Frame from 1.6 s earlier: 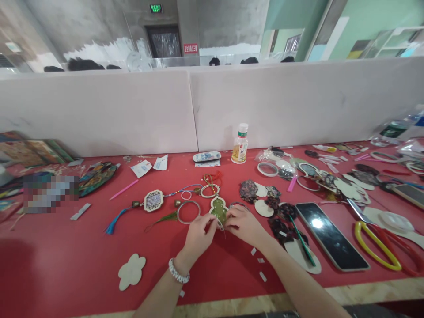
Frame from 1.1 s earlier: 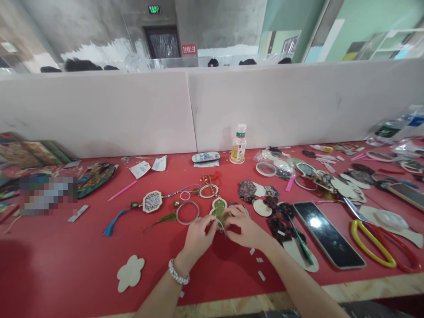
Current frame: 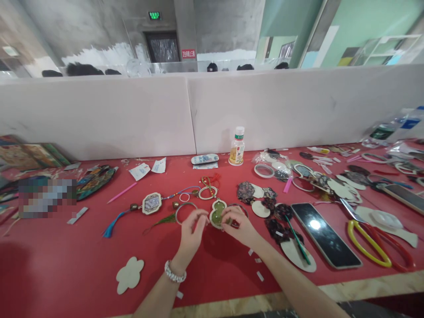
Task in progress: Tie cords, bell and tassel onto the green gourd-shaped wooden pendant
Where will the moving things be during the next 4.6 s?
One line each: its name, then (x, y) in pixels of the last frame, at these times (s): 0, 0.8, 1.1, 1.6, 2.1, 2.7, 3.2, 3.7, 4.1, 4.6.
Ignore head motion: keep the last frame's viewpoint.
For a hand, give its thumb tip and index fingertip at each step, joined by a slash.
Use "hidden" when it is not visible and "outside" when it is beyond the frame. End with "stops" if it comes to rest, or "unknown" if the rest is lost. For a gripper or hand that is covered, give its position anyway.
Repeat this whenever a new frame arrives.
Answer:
green gourd-shaped wooden pendant: (218, 214) (218, 216) (219, 216) (218, 215) (219, 218) (219, 219) (219, 219) (218, 220) stops
thin red cord: (211, 223) (222, 216) (225, 213) (222, 220) (219, 216) (214, 220) (215, 221) stops
left hand: (204, 217)/(207, 215) (224, 235)/(226, 235) (223, 235)/(225, 234) (223, 225)/(225, 231) (216, 220)/(218, 225) (210, 217)/(212, 221) (212, 218)/(214, 222) (213, 218)/(215, 222) stops
right hand: (223, 224)/(224, 226) (226, 217)/(226, 208) (229, 213)/(230, 197) (225, 217)/(225, 199) (242, 201)/(244, 189) (264, 197)/(262, 187) (247, 203)/(241, 201) (234, 210)/(227, 206) (208, 201)/(202, 194) (207, 198)/(206, 199)

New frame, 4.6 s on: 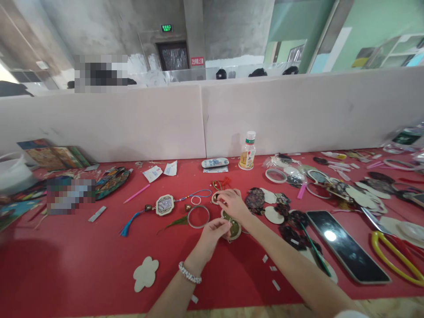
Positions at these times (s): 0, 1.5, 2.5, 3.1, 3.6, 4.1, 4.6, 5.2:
small brass bell: hidden (250, 206) (238, 215) stops
right hand: (220, 202)/(218, 202) (250, 211)/(247, 201) (240, 209)/(239, 217) stops

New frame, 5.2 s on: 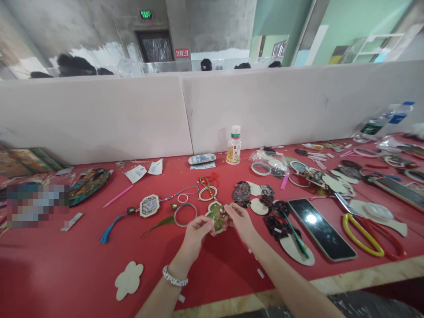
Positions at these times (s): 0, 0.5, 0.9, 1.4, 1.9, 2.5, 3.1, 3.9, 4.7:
small brass bell: (222, 210) (221, 213) (222, 212) (222, 211) (220, 213) (219, 215) stops
right hand: (225, 206)/(227, 214) (223, 207)/(224, 216) (224, 207)/(225, 211) (225, 207)/(221, 207) (222, 211)/(219, 209) (220, 212)/(217, 212) (220, 213)/(216, 211) (220, 215)/(216, 212) (218, 217)/(214, 213)

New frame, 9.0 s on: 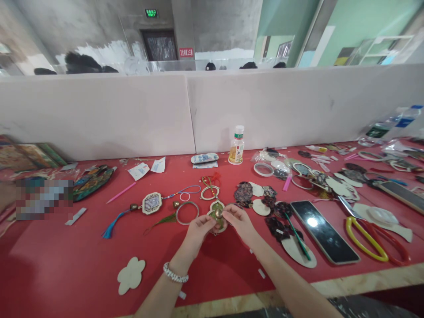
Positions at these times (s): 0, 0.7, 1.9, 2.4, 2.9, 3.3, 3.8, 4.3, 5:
small brass bell: (219, 214) (218, 214) (217, 216) (218, 217) (220, 219) (221, 225) (217, 223) (227, 225) (225, 228)
left hand: (217, 220)/(217, 224) (215, 219)/(216, 219) (214, 215)/(212, 211) (214, 217)/(212, 212) (218, 221)/(216, 212) (218, 222)/(220, 219) (214, 220)/(216, 217) (215, 222)/(220, 220) (213, 218)/(216, 217)
right hand: (223, 212)/(223, 216) (223, 213)/(223, 215) (220, 223)/(218, 213) (221, 220)/(218, 213) (222, 222)/(217, 219) (224, 221)/(223, 226) (229, 220)/(230, 226) (228, 214)/(225, 219) (228, 212)/(224, 218)

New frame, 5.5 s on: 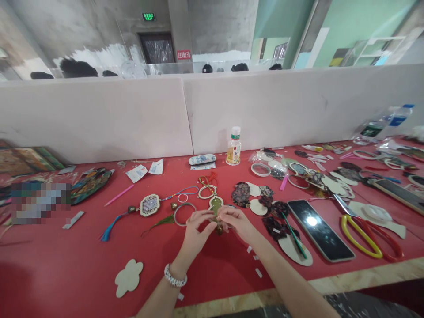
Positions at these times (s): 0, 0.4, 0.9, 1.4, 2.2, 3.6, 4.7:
left hand: (214, 222)/(217, 218) (218, 224)/(219, 226) (217, 224)/(219, 227) (211, 219)/(213, 219) (215, 223)/(216, 222) (216, 226)/(218, 225) (215, 226)/(218, 228)
right hand: (222, 215)/(220, 221) (223, 210)/(217, 211) (216, 221)/(215, 221) stops

